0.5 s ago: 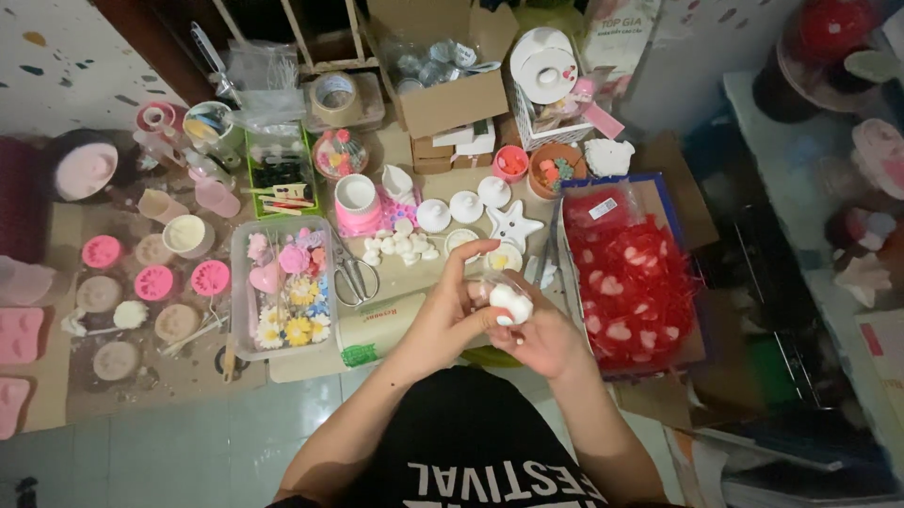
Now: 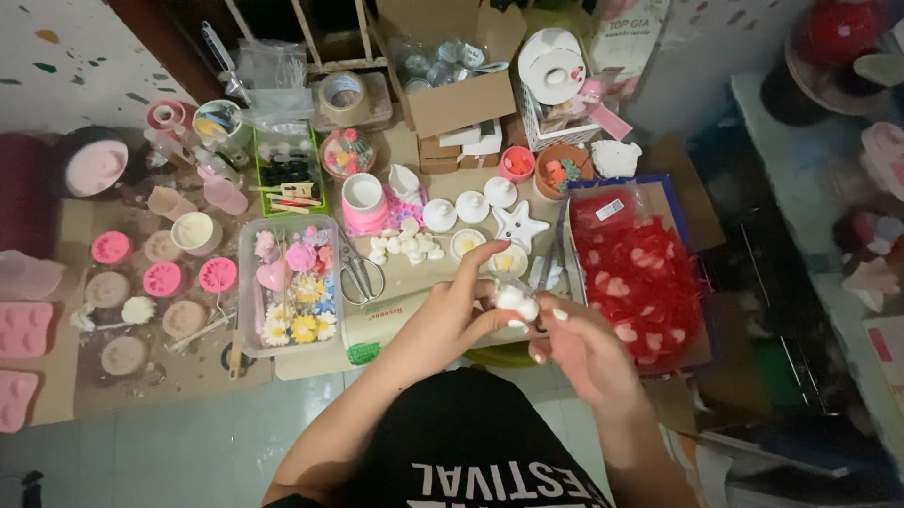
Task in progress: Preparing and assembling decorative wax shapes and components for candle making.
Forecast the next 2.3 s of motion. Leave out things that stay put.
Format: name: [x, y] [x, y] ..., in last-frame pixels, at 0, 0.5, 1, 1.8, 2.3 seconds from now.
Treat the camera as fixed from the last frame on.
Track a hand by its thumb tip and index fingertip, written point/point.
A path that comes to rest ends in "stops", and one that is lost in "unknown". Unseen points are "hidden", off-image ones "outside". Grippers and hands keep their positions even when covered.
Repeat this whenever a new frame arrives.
small white wax figure: [516, 302] [530, 272] [518, 280] [514, 282] [518, 295]
left hand: [516, 319]/[505, 244] [515, 296]/[516, 272] [506, 291]/[507, 272] [506, 297]/[511, 275] [515, 301]/[501, 257]
right hand: [552, 312]/[530, 303] [536, 288]/[529, 268] [535, 301]/[537, 255] [536, 257]/[525, 256] [524, 277]/[504, 268]

